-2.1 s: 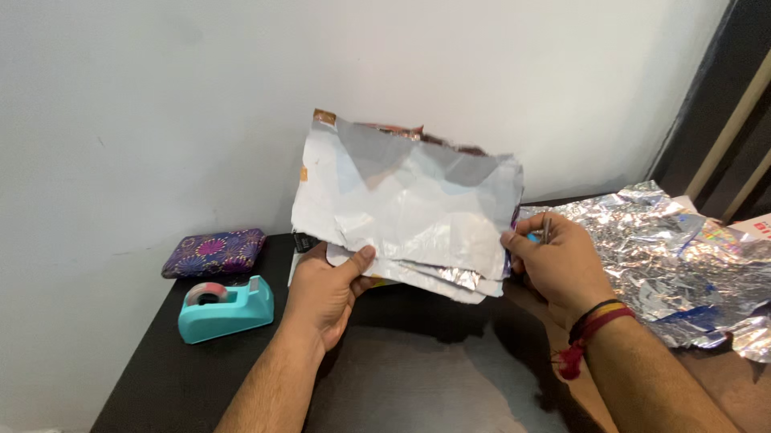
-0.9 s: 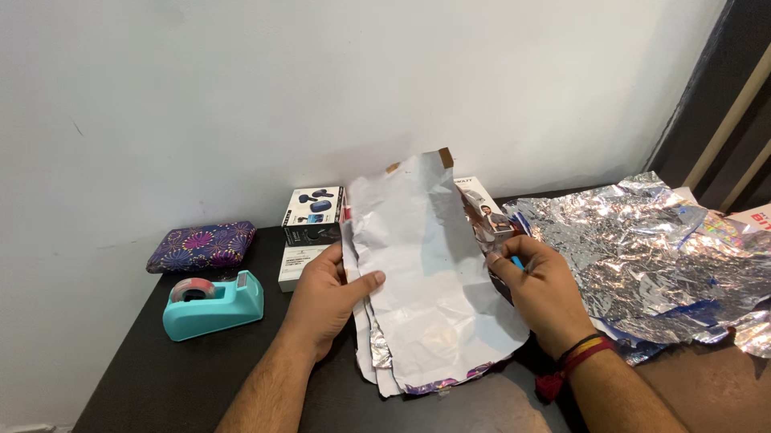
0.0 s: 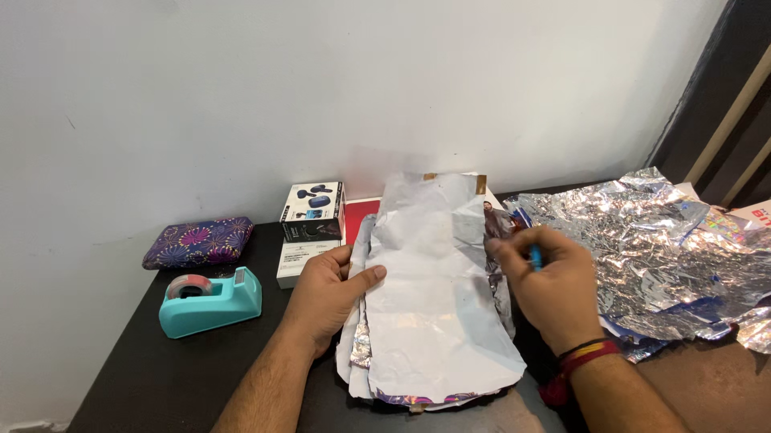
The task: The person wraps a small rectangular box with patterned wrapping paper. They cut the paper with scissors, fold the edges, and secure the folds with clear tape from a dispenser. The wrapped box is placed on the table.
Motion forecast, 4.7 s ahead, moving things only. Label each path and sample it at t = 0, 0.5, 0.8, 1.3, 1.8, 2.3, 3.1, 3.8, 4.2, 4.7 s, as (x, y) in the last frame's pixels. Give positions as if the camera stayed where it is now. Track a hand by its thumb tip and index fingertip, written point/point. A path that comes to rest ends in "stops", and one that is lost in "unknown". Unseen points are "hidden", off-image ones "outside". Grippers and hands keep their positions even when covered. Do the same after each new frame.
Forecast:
purple patterned wrapping sheet with brown tape: hidden hidden (351, 306) (344, 238) (351, 228) (359, 265) (356, 256) (347, 279) (373, 252) (403, 270)
white-backed purple patterned wrapping sheet: hidden hidden (403, 258) (397, 233) (423, 218) (427, 272) (426, 277) (419, 268) (514, 215) (569, 186)
bunch of white-backed and orange foil wrapping sheets: (436, 292) (453, 297) (487, 287) (521, 234) (630, 177) (648, 164) (637, 229) (624, 266) stops
blue-handled scissors: (535, 255) (531, 252) (562, 253) (592, 237) hidden hidden (723, 210) (504, 264) (578, 266) (648, 226)
left hand: (381, 273)/(383, 262) (367, 262)/(386, 259) (354, 253)/(368, 242) (350, 252)/(363, 244) (346, 249)/(360, 239) (354, 247)/(360, 227) (369, 250)/(369, 243) (344, 241)/(357, 236) (338, 249)/(339, 244) (363, 250)/(359, 242)
right hand: (492, 246)/(504, 256) (511, 259)/(504, 250) (532, 242)/(530, 241) (565, 219)/(573, 218) (676, 183)/(685, 190) (616, 209)/(623, 206) (706, 220)/(698, 216) (465, 259)/(480, 270) (545, 233)/(545, 235) (599, 204)/(616, 207)

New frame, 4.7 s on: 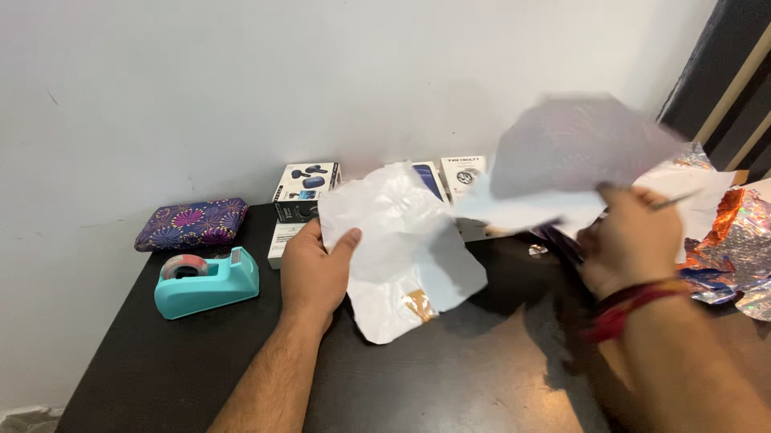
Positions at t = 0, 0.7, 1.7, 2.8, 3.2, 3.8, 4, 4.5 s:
black and white earbuds box: (306, 190) (306, 190) (306, 190) (398, 284) (405, 296) (397, 302) stops
purple patterned wrapping sheet with brown tape: (399, 253) (413, 278) (377, 322) (410, 360) (399, 359) (398, 361) (396, 363) (400, 368)
white-backed purple patterned wrapping sheet: (570, 166) (615, 196) (622, 192) stops
blue-handled scissors: (651, 207) (646, 186) (532, 283) stops
left hand: (358, 233)/(353, 224) (374, 264)/(366, 240) (327, 248)/(308, 218) (370, 318)/(382, 260) (367, 338)/(344, 252) (344, 275)/(354, 251) (355, 275)/(353, 257) (379, 279)/(358, 245)
right hand: (600, 186)/(617, 188) (607, 185)/(628, 193) (382, 334)/(379, 306) (417, 335)/(400, 242) (427, 338)/(407, 267) (410, 354)/(410, 283) (408, 343)/(409, 288) (457, 259)/(470, 249)

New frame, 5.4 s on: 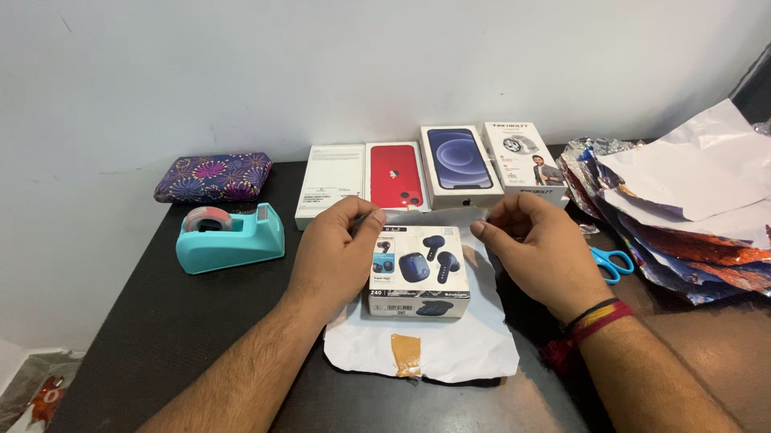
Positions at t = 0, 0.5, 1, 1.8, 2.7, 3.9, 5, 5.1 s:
black and white earbuds box: (417, 271) (419, 270) (419, 271) (420, 273) (430, 269) (436, 278) (422, 273) (422, 273)
purple patterned wrapping sheet with brown tape: (422, 336) (422, 333) (421, 334) (423, 337) (430, 332) (447, 339) (348, 310) (348, 310)
left hand: (380, 215)/(383, 231) (390, 231)/(391, 224) (373, 238)/(381, 230) (396, 238)/(394, 215) (390, 239)/(408, 225) (402, 247)/(413, 244) (216, 192)/(228, 198) (215, 191)/(232, 199)
right hand: (479, 230)/(492, 224) (444, 248)/(440, 216) (447, 243)/(439, 232) (441, 267)/(447, 241) (430, 313)/(421, 227) (459, 241)/(459, 234) (251, 197)/(258, 197) (252, 200)/(261, 204)

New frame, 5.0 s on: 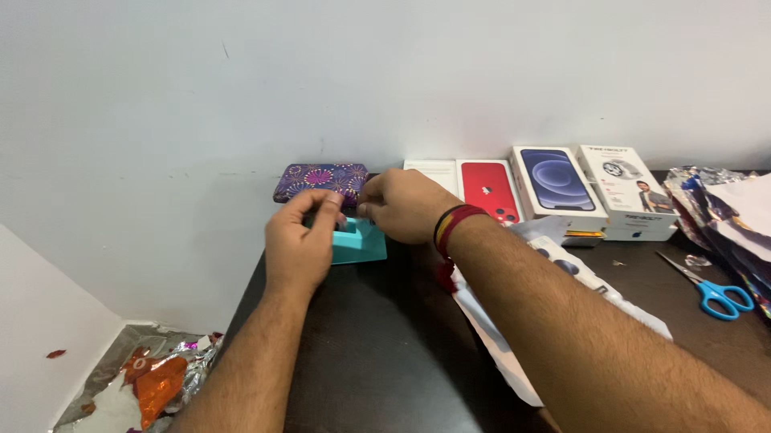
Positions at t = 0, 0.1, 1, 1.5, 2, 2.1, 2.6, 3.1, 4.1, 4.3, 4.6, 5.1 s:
black and white earbuds box: (576, 269) (576, 269) (576, 269) (576, 269) (576, 269) (576, 269) (576, 269) (532, 300) (540, 310) stops
purple patterned wrapping sheet with brown tape: (506, 331) (506, 331) (506, 331) (506, 331) (506, 331) (506, 331) (506, 331) (587, 361) (582, 367) (585, 368) stops
piece of clear tape: hidden hidden (362, 210) (380, 219) hidden hidden hidden hidden (520, 264) (520, 268) (522, 270) hidden
left hand: (334, 202)/(340, 207) (335, 201)/(344, 209) (348, 203)/(347, 220) (368, 214)/(349, 229) (368, 216)/(346, 226) (364, 215)/(347, 219) (474, 240)/(471, 215) (496, 241)/(488, 236) (517, 273)/(515, 235) (520, 273)/(517, 236) (514, 270)/(527, 263) (512, 282)/(512, 277)
right hand: (363, 208)/(365, 209) (363, 212)/(366, 215) (375, 205)/(377, 188) (392, 221)/(395, 197) (412, 204)/(419, 186) (437, 178)/(440, 166) (563, 252)/(565, 202) (546, 276)/(563, 201) (552, 253)/(557, 225) (537, 256)/(547, 235) (531, 266)/(547, 243) (572, 245)/(558, 253)

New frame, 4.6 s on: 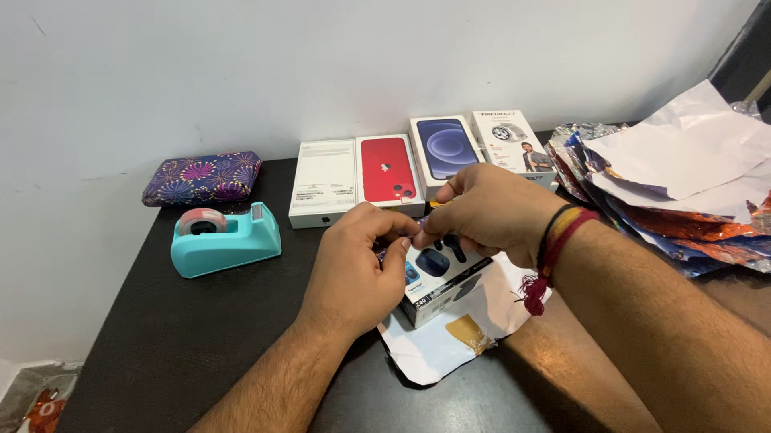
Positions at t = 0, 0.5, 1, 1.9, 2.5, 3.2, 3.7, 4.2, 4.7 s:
black and white earbuds box: (441, 275) (438, 277) (430, 275) (431, 274) (423, 279) (438, 284) (439, 284) (440, 281) (439, 288)
purple patterned wrapping sheet with brown tape: (451, 327) (449, 328) (444, 335) (458, 322) (453, 336) (458, 346) (461, 345) (460, 342) (458, 348)
left hand: (404, 242)/(415, 233) (402, 255)/(403, 250) (403, 257)/(404, 251) (416, 238)/(415, 225) (417, 237)/(413, 239) (420, 234)/(398, 246) (426, 221)/(403, 246) (413, 220)/(410, 230) (410, 209)/(416, 208)
right hand: (419, 236)/(435, 211) (455, 209)/(446, 219) (456, 247)/(422, 231) (505, 224)/(502, 217) (476, 288)/(466, 256) (465, 256)/(465, 241) (463, 255)/(464, 242) (466, 245)/(476, 218) (458, 249)/(462, 238)

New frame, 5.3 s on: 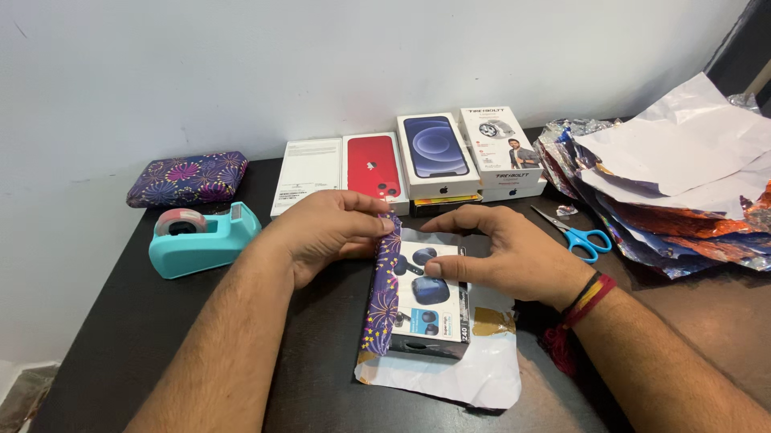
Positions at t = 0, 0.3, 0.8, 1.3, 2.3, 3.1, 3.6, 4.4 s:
black and white earbuds box: (425, 297) (421, 296) (419, 297) (423, 301) (425, 305) (424, 308) (420, 305) (340, 275)
purple patterned wrapping sheet with brown tape: (440, 362) (437, 361) (439, 362) (440, 368) (443, 371) (443, 374) (448, 371) (407, 314)
left hand: (392, 224)/(393, 214) (390, 232)/(374, 213) (388, 240)/(385, 213) (401, 231)/(399, 216) (379, 257)/(398, 221) (393, 279)/(395, 251) (385, 278)/(383, 264) (369, 266)/(348, 259)
right hand: (431, 272)/(426, 234) (437, 244)/(428, 239) (429, 254)/(427, 247) (410, 278)/(409, 232) (399, 285)/(407, 249) (402, 285)/(421, 259) (419, 321)/(457, 247) (330, 225)/(324, 213)

